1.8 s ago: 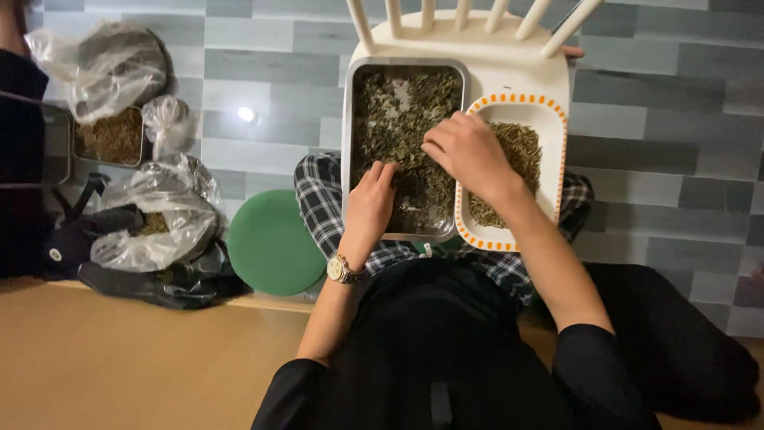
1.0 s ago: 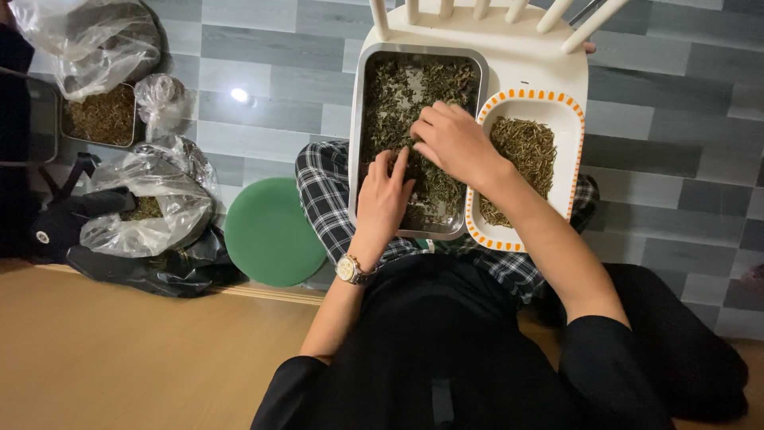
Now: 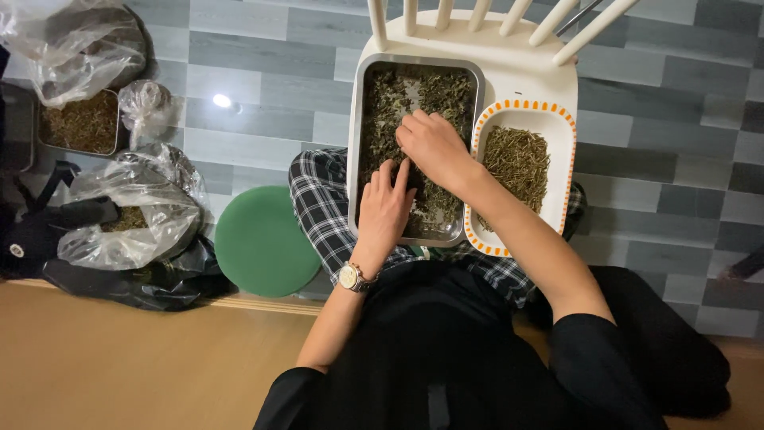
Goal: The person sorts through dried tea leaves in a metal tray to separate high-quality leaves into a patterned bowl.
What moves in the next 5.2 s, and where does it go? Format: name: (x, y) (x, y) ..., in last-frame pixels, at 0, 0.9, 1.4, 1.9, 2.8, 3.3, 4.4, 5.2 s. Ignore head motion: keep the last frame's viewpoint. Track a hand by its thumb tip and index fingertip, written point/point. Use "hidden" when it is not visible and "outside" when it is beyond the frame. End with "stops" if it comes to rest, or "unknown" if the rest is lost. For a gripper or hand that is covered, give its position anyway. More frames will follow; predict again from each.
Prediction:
left hand: (411, 193)/(404, 158) (413, 189)/(407, 158) (410, 191)/(403, 164) (412, 193)/(405, 161) (414, 193)/(407, 162) (413, 191)/(406, 160) (413, 192)/(409, 186) (400, 127)/(404, 119)
right hand: (407, 148)/(408, 145) (406, 149)/(403, 143) (403, 151)/(402, 143) (420, 136)/(425, 128) (436, 144)/(437, 137) (422, 171)/(430, 167) (514, 198)/(517, 192) (492, 207)/(496, 201)

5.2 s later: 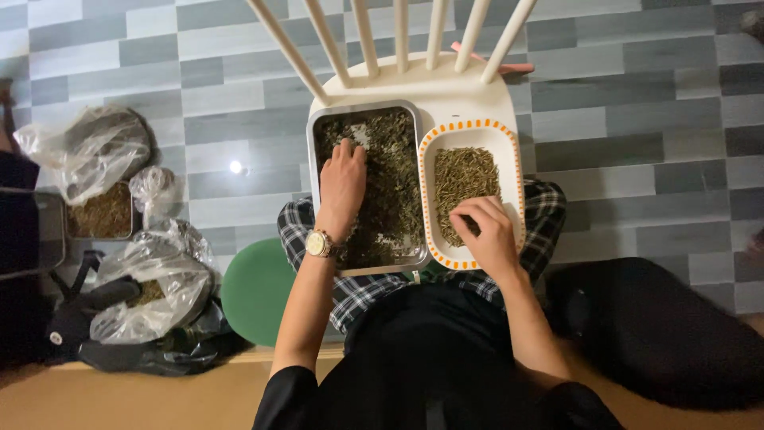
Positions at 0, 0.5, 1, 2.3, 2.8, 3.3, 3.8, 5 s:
left hand: (358, 164)/(360, 156) (361, 164)/(362, 155) (376, 199)/(370, 198) (390, 241)/(390, 230) (389, 243)/(387, 235) (367, 226)/(373, 212) (386, 203)/(400, 168) (372, 209)/(371, 197)
right hand: (452, 219)/(455, 213) (450, 219)/(454, 214) (421, 226)/(426, 222) (395, 234)/(398, 227) (397, 233)/(402, 233) (435, 225)/(437, 228) (472, 223)/(482, 224) (397, 189)/(397, 174)

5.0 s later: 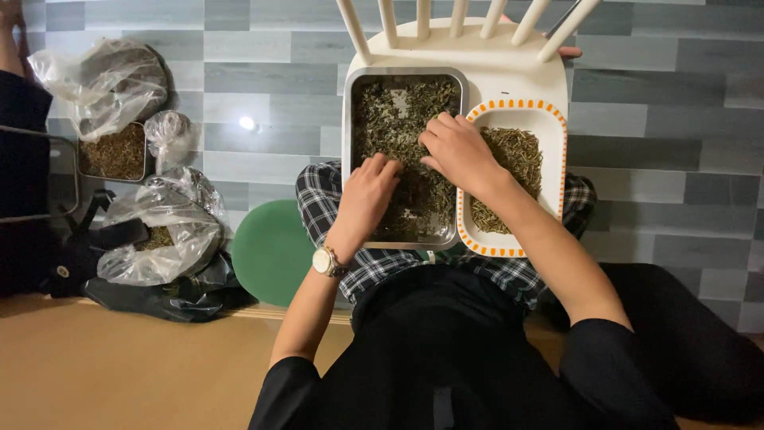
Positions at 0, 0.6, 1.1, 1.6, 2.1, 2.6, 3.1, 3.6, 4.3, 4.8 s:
left hand: (396, 181)/(398, 168) (404, 211)/(397, 180) (404, 213)/(398, 182) (403, 208)/(396, 178) (407, 185)/(404, 179) (398, 175)/(395, 176) (405, 167)/(400, 171) (408, 178)/(403, 179) (394, 166)/(392, 155) (403, 164)/(403, 153)
right hand: (424, 163)/(426, 147) (401, 162)/(405, 154) (397, 160)/(396, 155) (402, 165)/(405, 158) (411, 188)/(416, 181) (416, 189)/(425, 182) (416, 184)/(420, 170) (416, 186)/(422, 182) (504, 193)/(511, 198) (496, 195)/(509, 205)

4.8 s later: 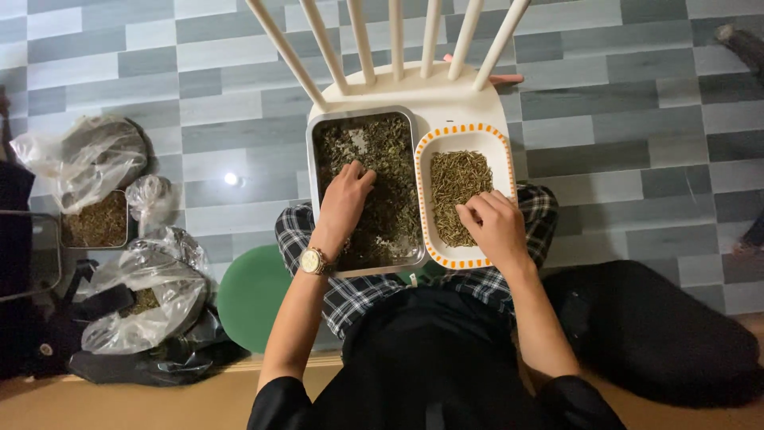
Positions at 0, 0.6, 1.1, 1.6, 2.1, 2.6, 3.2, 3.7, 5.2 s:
round green stool: (271, 300) (271, 300) (271, 300) (271, 300) (271, 300) (271, 300) (273, 286) (283, 271) (284, 269)
left hand: (371, 189)/(370, 180) (372, 196)/(365, 193) (404, 235)/(398, 232) (414, 238)/(409, 239) (367, 228)/(363, 226) (257, 293)/(215, 312) (259, 289)/(222, 322) (274, 278)/(232, 305) (385, 211)/(379, 198)
right hand: (459, 207)/(472, 215) (445, 219)/(453, 214) (410, 246)/(415, 234) (417, 244)/(419, 234) (446, 226)/(451, 225) (476, 215)/(485, 214) (473, 212)/(481, 211) (472, 213)/(478, 211) (454, 223)/(458, 218)

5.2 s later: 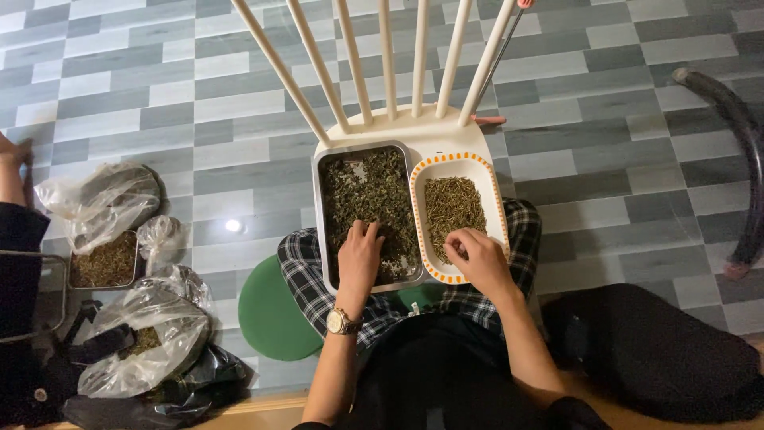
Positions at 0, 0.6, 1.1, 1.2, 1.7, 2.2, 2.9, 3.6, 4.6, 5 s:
left hand: (382, 239)/(376, 226) (374, 241)/(371, 227) (376, 241)/(375, 233) (375, 240)/(374, 234) (371, 230)/(366, 222) (387, 240)/(379, 232) (371, 217)/(370, 207) (372, 216)/(365, 211) (383, 247)/(379, 232) (384, 247)/(381, 239)
right hand: (447, 247)/(451, 243) (444, 250)/(448, 245) (448, 251)/(452, 246) (448, 251)/(452, 247) (448, 253)/(453, 249) (400, 250)/(401, 233) (398, 261)/(400, 252) (395, 246)/(399, 231) (387, 243)/(391, 237) (389, 246)/(391, 239)

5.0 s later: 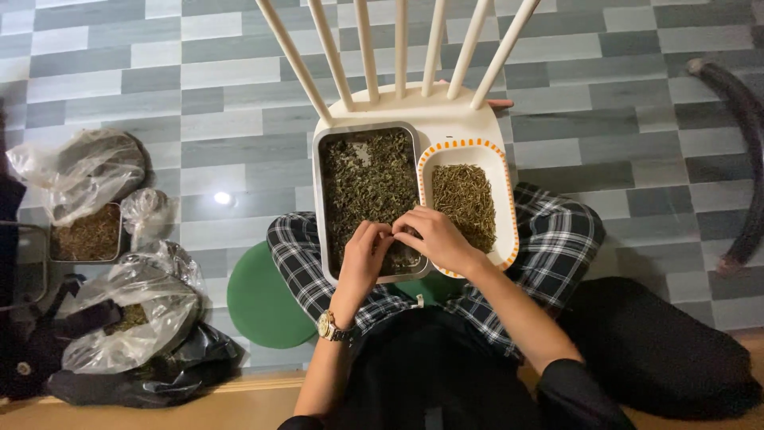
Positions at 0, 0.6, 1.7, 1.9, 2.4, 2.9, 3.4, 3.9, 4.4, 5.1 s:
round green stool: (281, 294) (281, 294) (281, 294) (281, 294) (281, 294) (281, 294) (276, 293) (286, 268) (285, 265) hidden
left hand: (391, 239)/(388, 230) (396, 237)/(389, 228) (393, 234)/(387, 226) (389, 235)/(381, 222) (399, 237)/(388, 229) (215, 276)/(177, 283) (268, 312)/(239, 337) (262, 297)/(265, 288) (262, 296)/(264, 288) (259, 291)/(263, 285)
right hand: (397, 238)/(399, 230) (398, 234)/(399, 226) (404, 234)/(404, 226) (405, 233)/(407, 224) (399, 241)/(402, 229) (407, 225)/(410, 220) (409, 223)/(413, 215) (412, 214)/(416, 209) (418, 205)/(423, 199) (426, 200)/(430, 193)

